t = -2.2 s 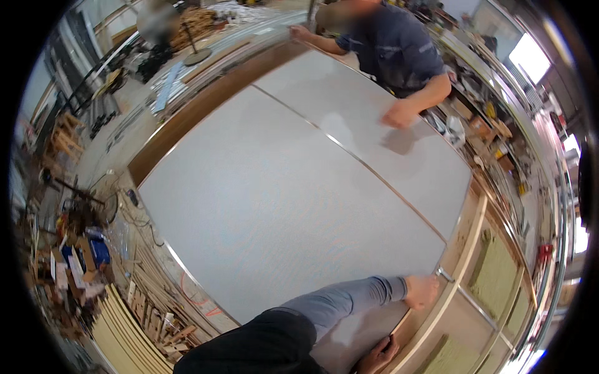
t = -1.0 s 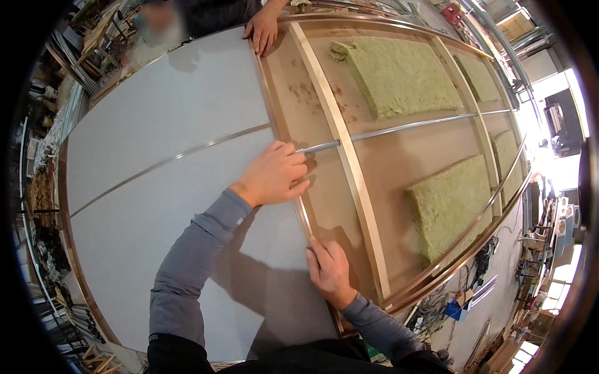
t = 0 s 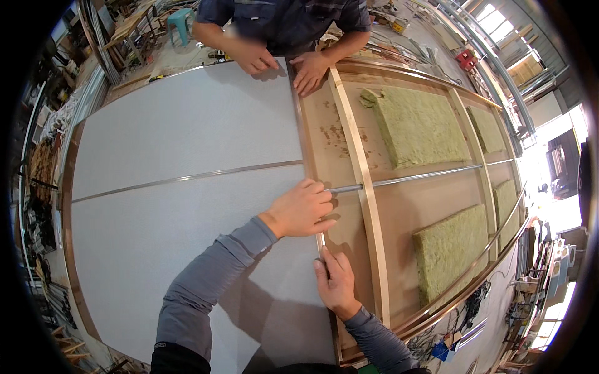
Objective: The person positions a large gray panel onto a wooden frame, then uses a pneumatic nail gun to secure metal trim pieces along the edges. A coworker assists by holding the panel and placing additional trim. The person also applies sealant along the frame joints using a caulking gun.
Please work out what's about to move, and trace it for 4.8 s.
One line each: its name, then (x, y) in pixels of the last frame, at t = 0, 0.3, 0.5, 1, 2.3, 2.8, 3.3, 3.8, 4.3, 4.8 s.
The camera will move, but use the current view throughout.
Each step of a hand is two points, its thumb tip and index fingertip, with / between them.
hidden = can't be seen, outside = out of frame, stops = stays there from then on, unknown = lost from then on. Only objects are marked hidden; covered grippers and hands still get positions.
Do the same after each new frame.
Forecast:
copper-colored metal trim strip: (311, 178) (310, 174) (311, 177) (314, 204) (314, 208) (327, 263) (335, 262) (337, 265) (330, 263) (332, 307)
left hand: (331, 224)/(321, 214) (332, 223)/(319, 214) (332, 224)/(319, 214) (332, 246)/(322, 243) (328, 249)/(323, 244) (339, 321)/(333, 315) (337, 328)/(332, 318) (332, 347)/(332, 333) (331, 350)/(337, 338) (295, 370)/(308, 363)
right hand: (317, 264)/(323, 249) (318, 264)/(323, 249) (317, 264)/(322, 249) (318, 264)/(321, 259) (320, 273)/(322, 261) (338, 354)/(337, 348) (344, 359)/(340, 351) (337, 359)/(339, 354) (329, 358)/(334, 349) (366, 369)/(374, 362)

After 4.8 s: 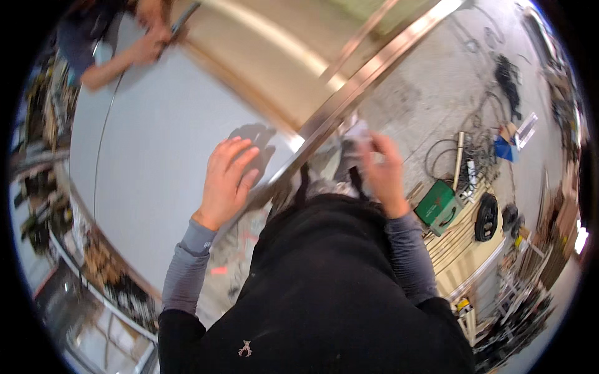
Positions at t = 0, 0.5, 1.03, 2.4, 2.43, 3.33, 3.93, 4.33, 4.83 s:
blue pneumatic nail gun: hidden (285, 191) (285, 191) (323, 203) (333, 203) (349, 210) (377, 222) (324, 176) (330, 167)
orange air hose: (256, 232) (256, 232) (256, 232) (276, 212) (277, 210) (311, 194) (350, 175) hidden hidden
left hand: (251, 174)/(251, 154) (240, 274)/(239, 272) (261, 232)/(248, 219) (259, 152)/(255, 126) (262, 149)/(259, 125) (276, 171)/(268, 154) (255, 148)/(254, 124) stops
right hand: (363, 149)/(368, 136) (358, 202)/(355, 189) (368, 250)/(367, 251) (323, 207)/(322, 203) (331, 205)/(331, 201) (374, 228)/(378, 221) (361, 230)/(358, 201) (303, 193)/(307, 178) (306, 187)/(311, 173)

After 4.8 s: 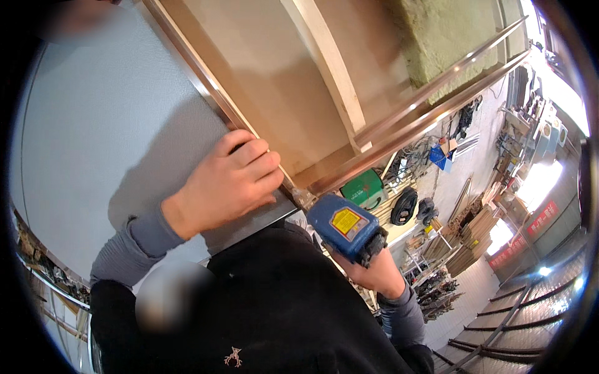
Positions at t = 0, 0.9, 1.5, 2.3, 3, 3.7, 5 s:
blue pneumatic nail gun: (344, 227) (165, 88) hidden (453, 159) (534, 165) hidden (525, 164)
orange air hose: hidden (258, 278) outside (415, 213) (496, 232) hidden (478, 335)
left hand: (265, 202)/(276, 178) (171, 46)/(173, 33) (166, 45)/(166, 34) (310, 198)/(300, 176) (220, 107)/(182, 82) (192, 36)/(153, 18) (184, 27)/(160, 1)
right hand: (331, 258)/(331, 238) (241, 124)/(255, 109) (218, 102)/(248, 119) (441, 126)/(438, 128) (514, 157)/(507, 130) outside (427, 41)/(422, 47)

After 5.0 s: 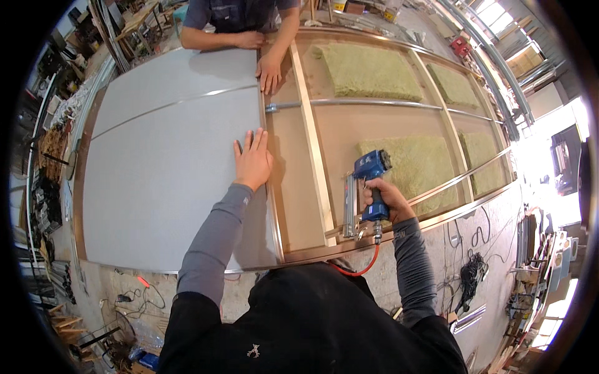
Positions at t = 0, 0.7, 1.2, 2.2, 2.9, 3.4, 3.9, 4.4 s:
blue pneumatic nail gun: (371, 187) (369, 193) (369, 197) (355, 127) (297, 81) (332, 99) (329, 102) (342, 102)
orange air hose: (365, 269) (360, 267) (360, 267) (369, 194) (320, 156) (350, 157) (347, 165) (357, 169)
left hand: (266, 152)/(263, 133) (263, 142)/(258, 125) (266, 162)/(259, 143) (255, 100)/(251, 87) (256, 92)/(257, 79) (252, 99)/(259, 86) (274, 94)/(278, 88) (275, 96)/(261, 105)
right hand: (369, 182)/(367, 186) (370, 186)/(369, 195) (371, 190)/(364, 193) (349, 130)/(349, 138) (290, 77)/(292, 85) (327, 98)/(326, 111) (324, 102)/(323, 108) (338, 101)/(330, 103)

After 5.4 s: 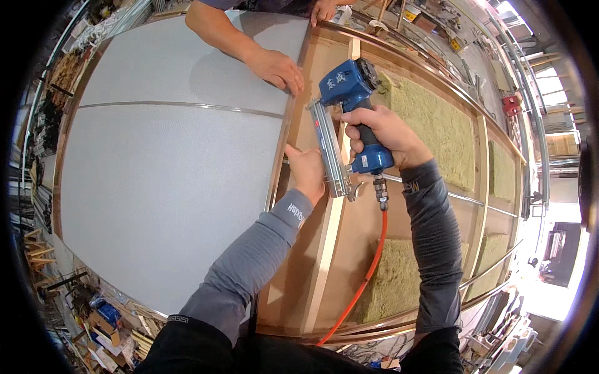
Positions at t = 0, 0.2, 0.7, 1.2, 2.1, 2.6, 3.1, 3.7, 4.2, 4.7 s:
blue pneumatic nail gun: (350, 120) (336, 112) (340, 107) (354, 115) (324, 107) (324, 109) (321, 112) (329, 47) (328, 46) (328, 61)
orange air hose: (367, 279) (369, 276) (373, 279) (371, 282) (370, 264) (369, 258) (360, 257) (340, 211) (339, 202) (315, 218)
left hand: (317, 151)/(297, 140) (323, 154)/(309, 146) (316, 164)/(294, 141) (298, 125)/(271, 122) (301, 132)/(322, 129) (297, 133)/(317, 125) (299, 132)/(315, 126) (291, 102)/(284, 83) (292, 104)/(289, 82) (287, 123)/(279, 96)
right hand: (345, 115)/(347, 125) (332, 112)/(334, 119) (335, 108)/(337, 114) (353, 113)/(352, 120) (321, 109)/(325, 113) (324, 110)/(328, 117) (321, 122)/(324, 125) (319, 47)/(322, 54) (319, 45)/(323, 49) (320, 52)/(324, 58)

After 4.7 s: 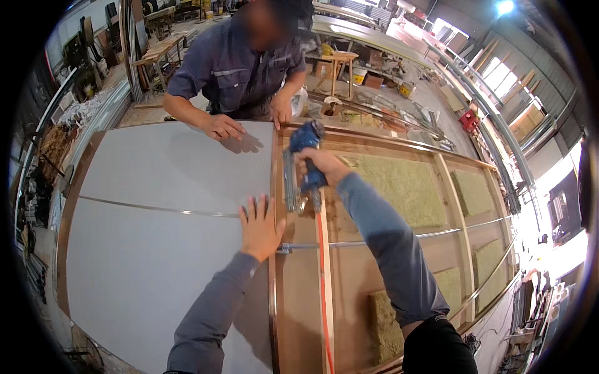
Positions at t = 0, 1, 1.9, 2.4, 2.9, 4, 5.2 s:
blue pneumatic nail gun: (305, 161) outside outside outside outside outside outside
orange air hose: (324, 295) outside outside (184, 372) (180, 365) (168, 364) (168, 364)
left hand: (281, 221)/(269, 198) outside outside outside outside outside (124, 333)/(128, 337)
right hand: (297, 154)/(302, 160) outside outside outside outside outside outside

